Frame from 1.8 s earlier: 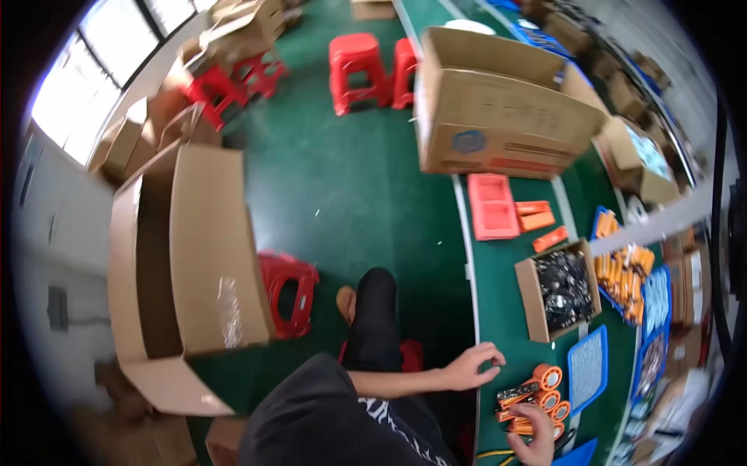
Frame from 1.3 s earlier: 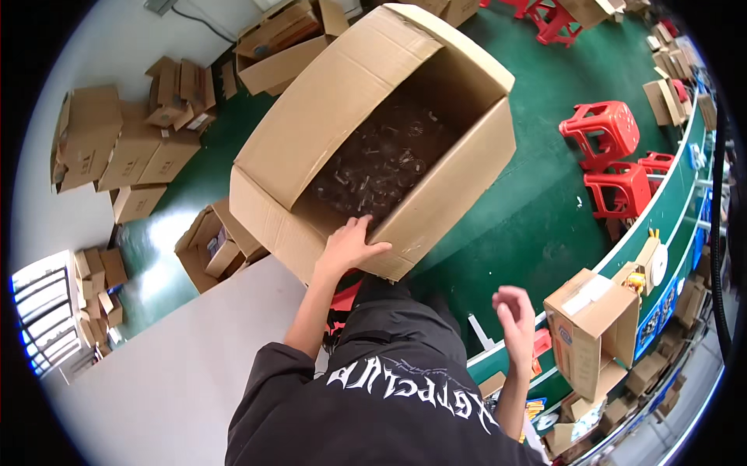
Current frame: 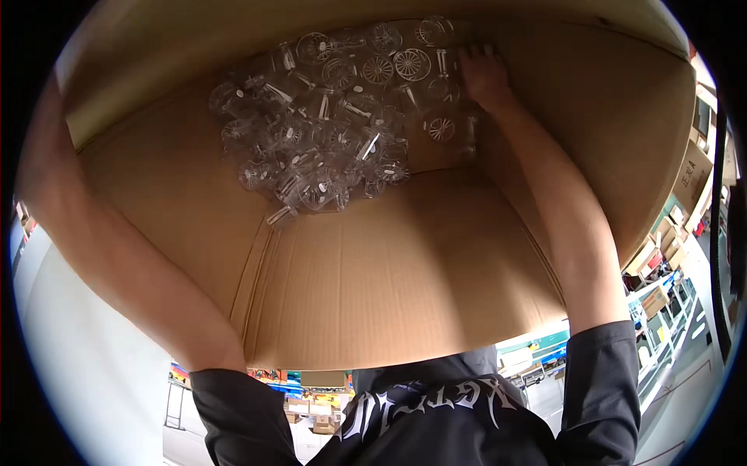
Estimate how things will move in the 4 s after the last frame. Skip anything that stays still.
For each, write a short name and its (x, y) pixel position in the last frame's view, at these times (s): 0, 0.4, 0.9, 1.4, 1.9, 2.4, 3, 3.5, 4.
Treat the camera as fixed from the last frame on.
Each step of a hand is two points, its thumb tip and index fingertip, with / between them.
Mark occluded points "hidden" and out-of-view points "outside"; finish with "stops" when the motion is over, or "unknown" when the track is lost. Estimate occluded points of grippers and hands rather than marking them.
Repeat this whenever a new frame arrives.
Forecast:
clear plastic spoked cup: (412, 64) (412, 64) (425, 34) (426, 46) (448, 45) (434, 33) (429, 36) stops
clear plastic spoked cup: (441, 89) (441, 89) (441, 89) (454, 82) (469, 74) (470, 73) (478, 69) stops
right hand: (464, 68)/(462, 46) (465, 59)/(460, 33) (474, 46)/(462, 26) (447, 73)/(458, 53) (446, 77)/(469, 65) (445, 83)/(473, 71) (461, 120)/(468, 97) (454, 124)/(460, 100) (450, 123)/(458, 92)

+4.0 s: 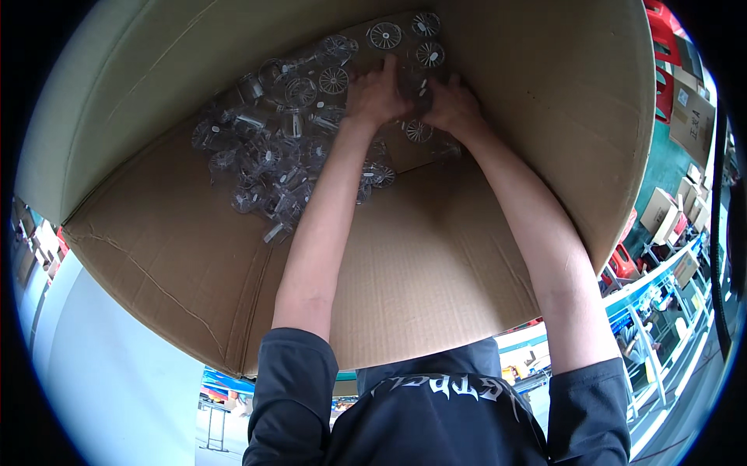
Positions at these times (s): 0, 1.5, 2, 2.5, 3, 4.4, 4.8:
clear plastic spoked cup: (425, 90) (437, 80) stops
clear plastic spoked cup: (405, 84) (402, 73) (404, 71) (402, 59) stops
clear plastic spoked cup: (419, 129) (419, 129) (419, 129) (419, 129) (419, 129) (416, 112) (410, 99)
clear plastic spoked cup: (447, 149) hidden hidden hidden hidden (450, 101) (450, 103)
left hand: (404, 102)/(390, 70) (406, 91)/(404, 58) (400, 85)/(401, 65) (401, 92)/(393, 61) (413, 80)/(385, 30) (373, 110)/(373, 98) (361, 105)/(357, 95)
right hand: (428, 116)/(430, 83) (454, 145)/(442, 120) (450, 134)/(441, 108) (450, 125)/(442, 104) (447, 113)/(438, 96) (434, 116)/(428, 103) (428, 100)/(421, 81)

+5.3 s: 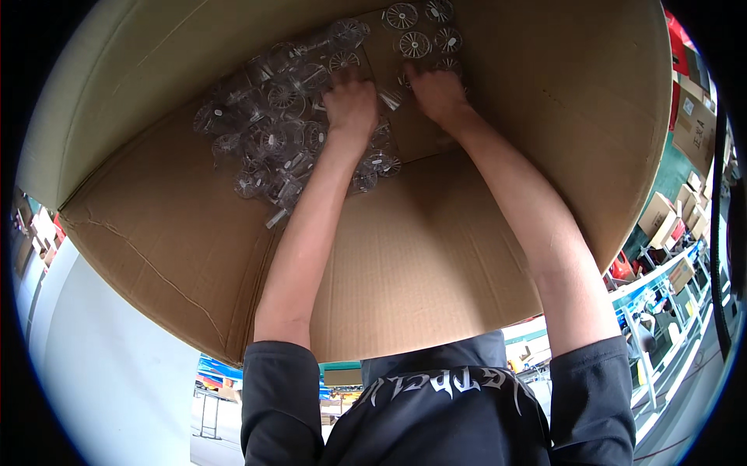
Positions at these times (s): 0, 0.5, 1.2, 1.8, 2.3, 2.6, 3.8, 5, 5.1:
clear plastic spoked cup: hidden hidden (373, 84) (373, 84) (373, 84) (373, 84) (373, 84) (376, 66) (377, 76)
left hand: (364, 91)/(359, 89) (399, 112)/(395, 107) (417, 140)/(419, 127) (442, 129)/(421, 109) (438, 156)/(426, 132) (437, 158)/(424, 133) (444, 147)/(425, 120) (379, 131)/(368, 112) (370, 130)/(359, 112)
right hand: (423, 91)/(414, 72) (455, 140)/(442, 124) (453, 148)/(459, 126) (458, 146)/(461, 119) (466, 135)/(467, 126) (462, 135)/(460, 122) (456, 118)/(446, 111) (388, 80)/(380, 58) (386, 88)/(383, 63)

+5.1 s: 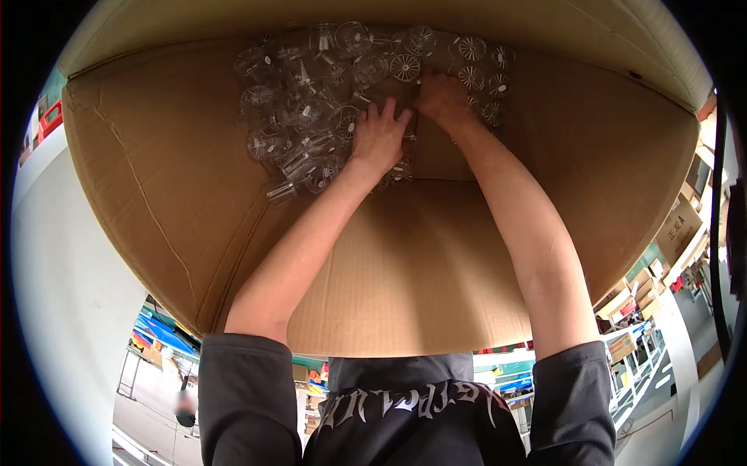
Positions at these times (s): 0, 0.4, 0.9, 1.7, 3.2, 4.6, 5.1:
clear plastic spoked cup: (423, 89) (433, 131) (464, 134) stops
clear plastic spoked cup: hidden (387, 96) (434, 108) (443, 90) (442, 82) stops
left hand: (400, 135)/(398, 115) (403, 117)/(396, 98) (441, 116)/(432, 83) (446, 100)/(429, 75) (422, 74)/(424, 59) (418, 70)/(413, 51) (430, 58)/(435, 37)
right hand: (427, 103)/(432, 79) (444, 148)/(435, 116) (456, 169)/(447, 156) (459, 68)/(453, 38) (477, 80)/(507, 60) (438, 92)/(448, 71) (441, 95)/(451, 73)

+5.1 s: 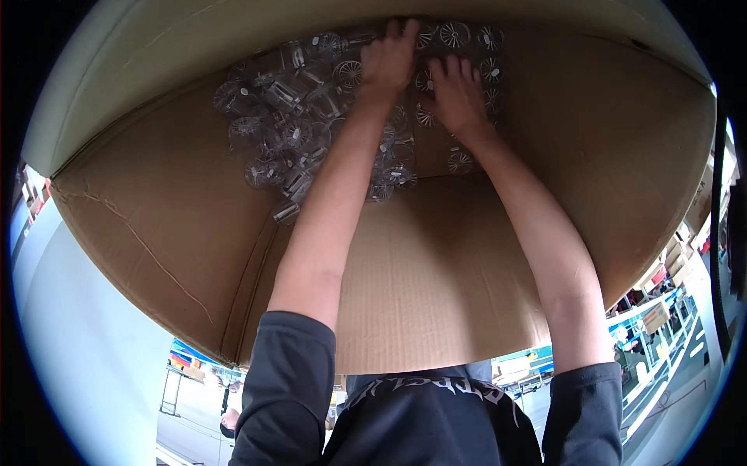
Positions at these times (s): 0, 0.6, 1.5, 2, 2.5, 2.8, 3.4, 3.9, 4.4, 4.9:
clear plastic spoked cup: hidden hidden (371, 107) (436, 198) (434, 168) (436, 165) hidden hidden hidden hidden
left hand: (410, 55)/(410, 31) (375, 88)/(368, 72) (379, 115)/(373, 80) (432, 204)/(431, 169) (442, 182)/(438, 168) (436, 177)/(435, 165) (410, 164)/(416, 144) (385, 153)/(382, 124) (365, 168)/(369, 140) (315, 166)/(291, 127)
right hand: (429, 91)/(435, 67) (399, 91)/(388, 69) (447, 175)/(436, 148) (449, 152)/(442, 133) (479, 155)/(476, 134) (468, 166)/(460, 147) (447, 178)/(435, 164) (439, 172)/(427, 162) (378, 138)/(371, 106) (367, 143)/(361, 106)

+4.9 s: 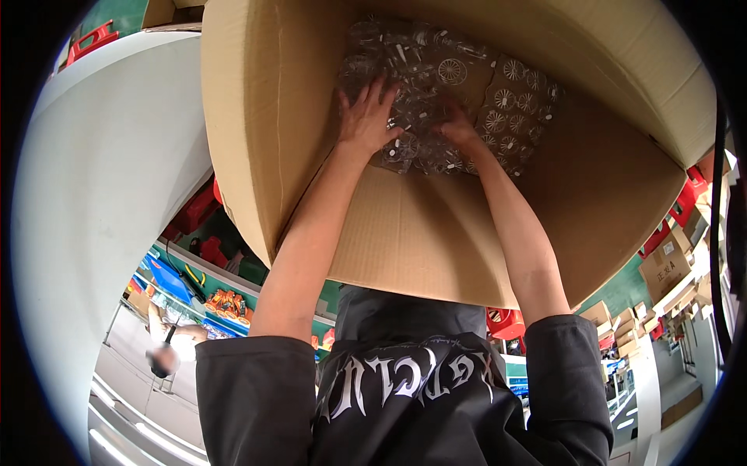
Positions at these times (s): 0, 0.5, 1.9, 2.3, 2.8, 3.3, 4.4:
clear plastic spoked cup: hidden (411, 111) (483, 114) (481, 132) (479, 140) (481, 139) hidden
clear plastic spoked cup: (441, 114) (435, 112) (537, 143) (553, 120) (557, 94) (560, 93) (572, 96)
left hand: (399, 124)/(399, 84) (408, 118)/(403, 90) (492, 104)/(488, 97) (495, 133)/(486, 123) (494, 150)/(480, 132) (496, 151)/(481, 133) (473, 101)/(472, 77)
right hand: (434, 126)/(439, 95) (426, 126)/(431, 95) (541, 148)/(538, 127) (564, 113)/(562, 108) (560, 108)/(567, 91) (556, 104)/(567, 89) (529, 95)/(548, 79)

